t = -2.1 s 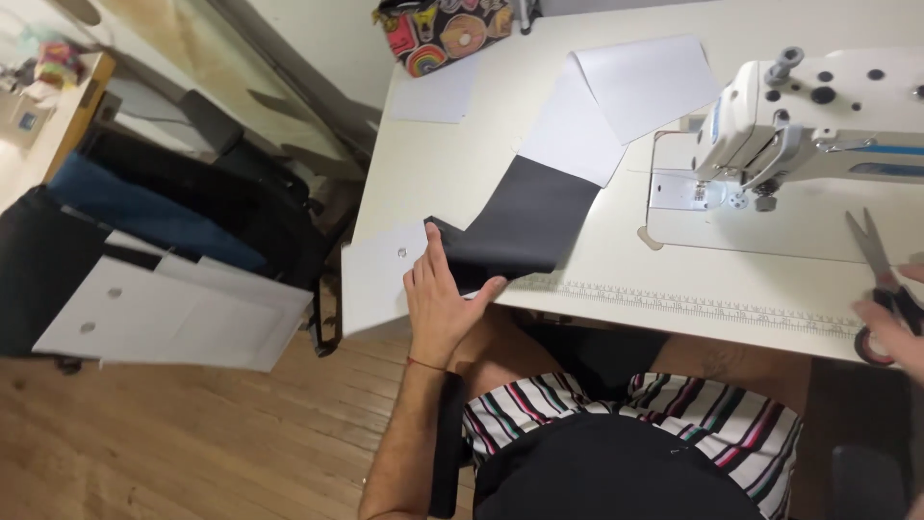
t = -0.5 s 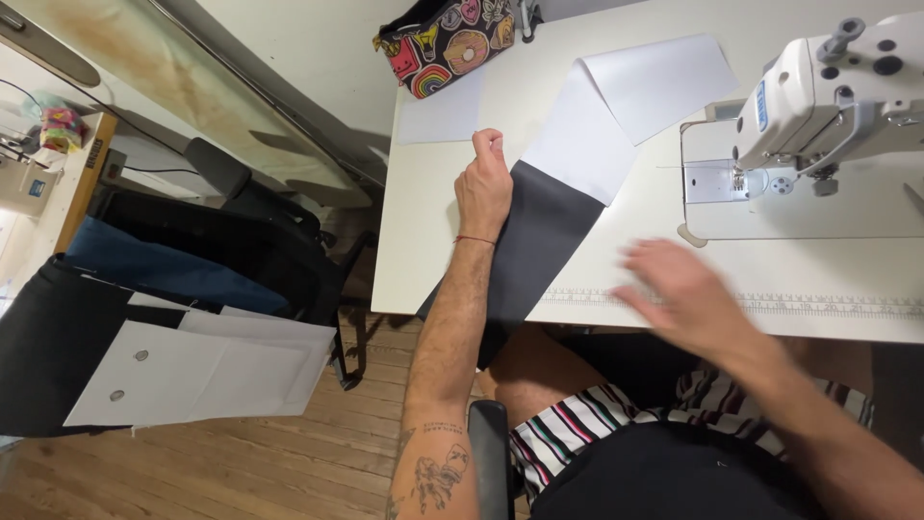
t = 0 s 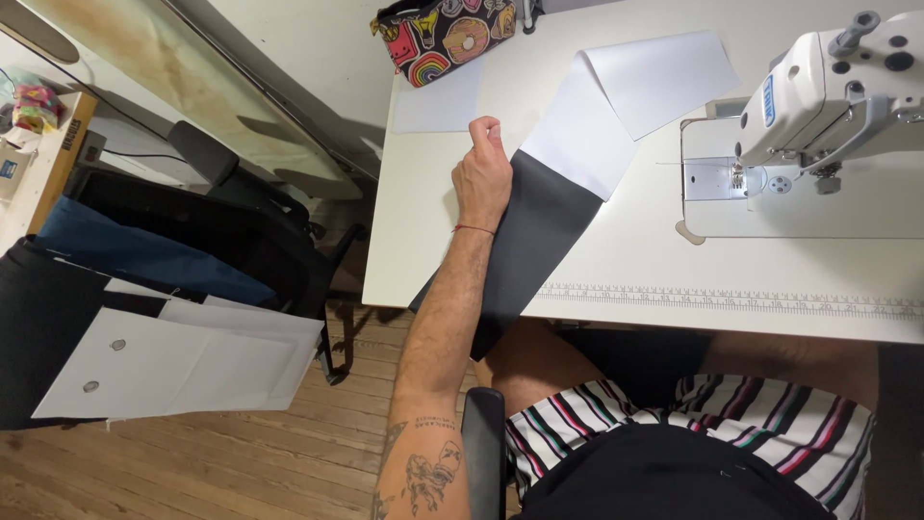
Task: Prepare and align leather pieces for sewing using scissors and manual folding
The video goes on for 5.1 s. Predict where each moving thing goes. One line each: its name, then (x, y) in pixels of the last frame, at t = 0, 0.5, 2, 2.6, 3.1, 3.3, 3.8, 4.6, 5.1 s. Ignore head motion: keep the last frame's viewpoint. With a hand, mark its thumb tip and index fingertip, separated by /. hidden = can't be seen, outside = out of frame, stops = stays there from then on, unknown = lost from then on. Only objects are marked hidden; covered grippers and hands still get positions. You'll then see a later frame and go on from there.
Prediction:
black-and-white sewn leather strip: (543, 231) (543, 231) (543, 231) (514, 262) (514, 292) (518, 330) (546, 462) (569, 287) (583, 252)
red-and-black scissors: hidden hidden (518, 249) (524, 228) (532, 214) (531, 223) (524, 266) (581, 228) (586, 193)
left hand: (495, 131)/(495, 127) (497, 130)/(495, 122) (383, 174)/(337, 170) (430, 339)/(419, 341) (442, 443)/(431, 454) (444, 511)/outside outside (518, 401)/(502, 403) (537, 333)/(540, 339)

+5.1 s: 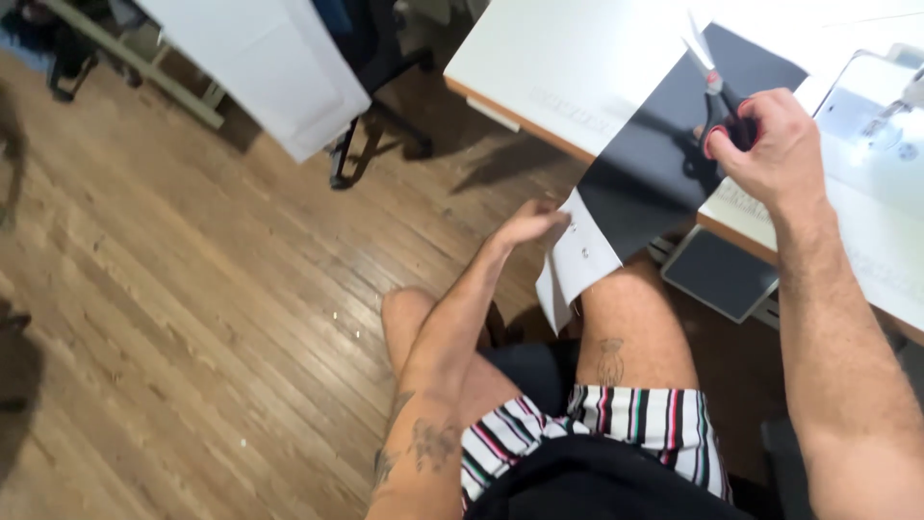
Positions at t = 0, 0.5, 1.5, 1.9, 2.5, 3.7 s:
black-and-white sewn leather strip: (667, 152) (706, 123) (723, 126) (721, 139) (719, 145) (723, 127)
red-and-black scissors: (716, 87) (765, 22) (637, 260) (641, 293) (607, 308) outside
left hand: (568, 216)/(565, 225) (560, 266)/(562, 231) (558, 264)/(559, 257) (565, 262)/(564, 258) (566, 283)/(567, 281) (577, 217)/(580, 206)
right hand: (714, 137)/(743, 127) (756, 65)/(790, 58) (623, 290)/(624, 297) (668, 304)/(646, 342) (640, 313)/(627, 355) (895, 322)/(906, 307)

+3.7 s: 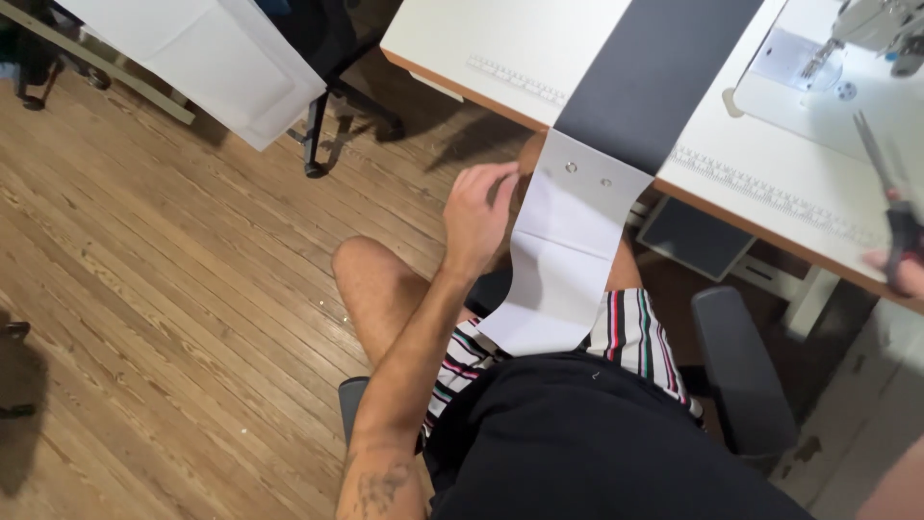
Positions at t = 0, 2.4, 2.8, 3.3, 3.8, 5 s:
black-and-white sewn leather strip: (650, 75) (681, 36) (539, 140) (403, 403) (399, 295) outside
left hand: (516, 181)/(519, 169) (498, 308)/(509, 281) (310, 418)/(307, 428) outside (346, 363)/(344, 338) (224, 217)/(208, 199)
right hand: (845, 264)/(858, 249) (766, 259)/(783, 206) (488, 231)/(424, 133) (467, 323)/(461, 323) (396, 263)/(400, 230) (330, 118)/(330, 117)

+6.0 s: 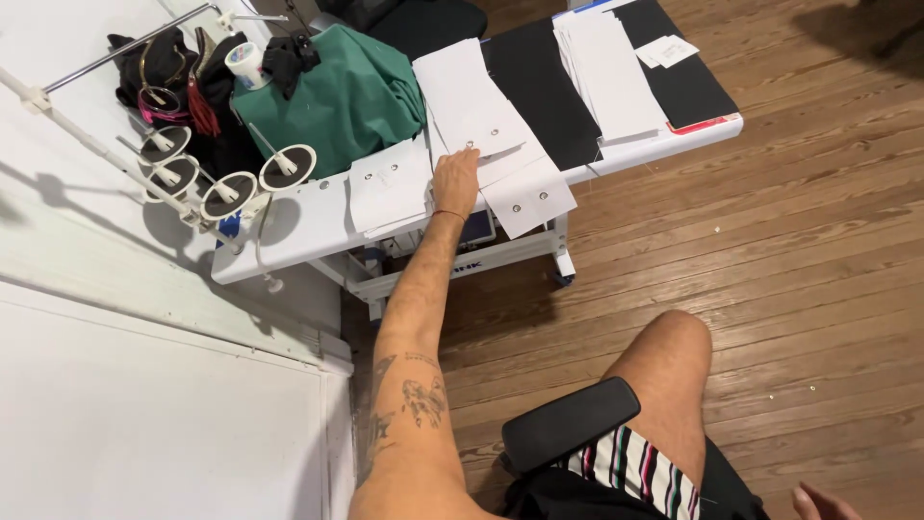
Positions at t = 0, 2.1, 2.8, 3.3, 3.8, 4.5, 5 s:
white leather panel: (508, 170) hidden hidden outside outside outside outside
black leather panel: (541, 95) (541, 95) (580, 107) (738, 359) outside outside outside
left hand: (478, 164)/(477, 158) (695, 390)/(730, 373) (567, 127)/(563, 119) (817, 333)/(775, 330) outside outside outside

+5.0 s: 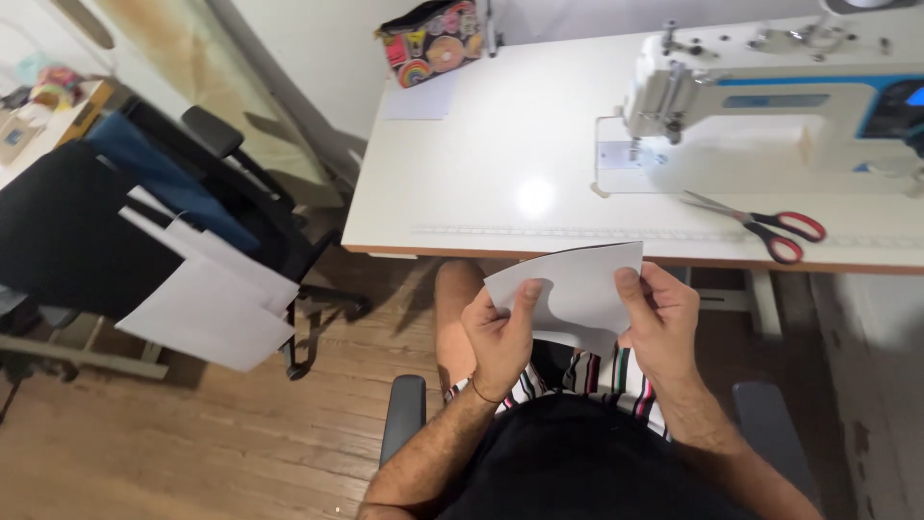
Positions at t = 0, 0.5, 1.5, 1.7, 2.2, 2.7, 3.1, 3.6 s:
white leather panel: (570, 293) (636, 305) (521, 300) (507, 313) (506, 258) (538, 198) (547, 196) (551, 199)
black leather panel: (577, 248) (529, 286) (452, 346) (448, 330) (439, 289) (459, 219) (472, 225) (478, 231)
left hand: (539, 282)/(535, 289) (588, 290)/(586, 302) (516, 260)/(516, 265) (500, 278)/(501, 283) (510, 223)/(510, 231) (545, 175)/(537, 182) stops
right hand: (624, 272)/(615, 284) (706, 298)/(693, 301) (625, 260)/(629, 252) (582, 219)/(607, 187) (546, 141)/(559, 130) (608, 229)/(613, 196) (600, 241)/(617, 195) (598, 238)/(617, 193)

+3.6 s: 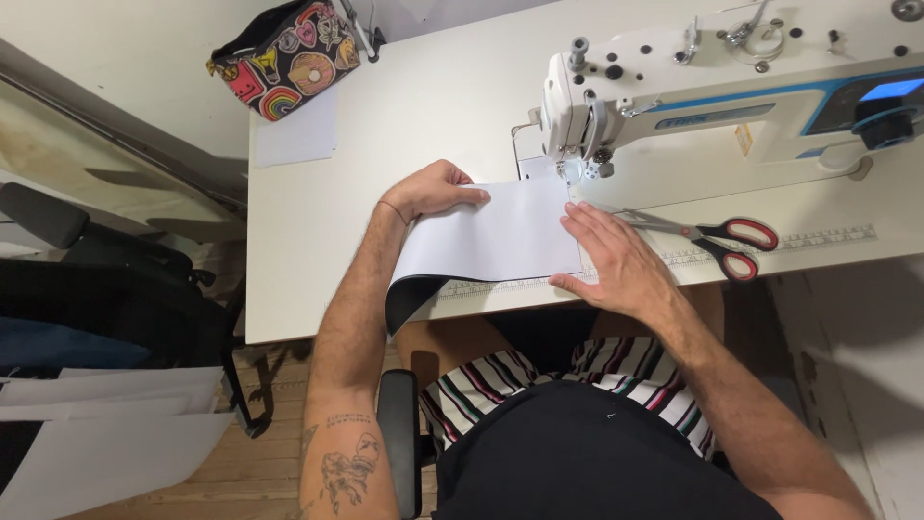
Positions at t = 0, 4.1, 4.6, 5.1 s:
white leather panel: (488, 235) (455, 256) stops

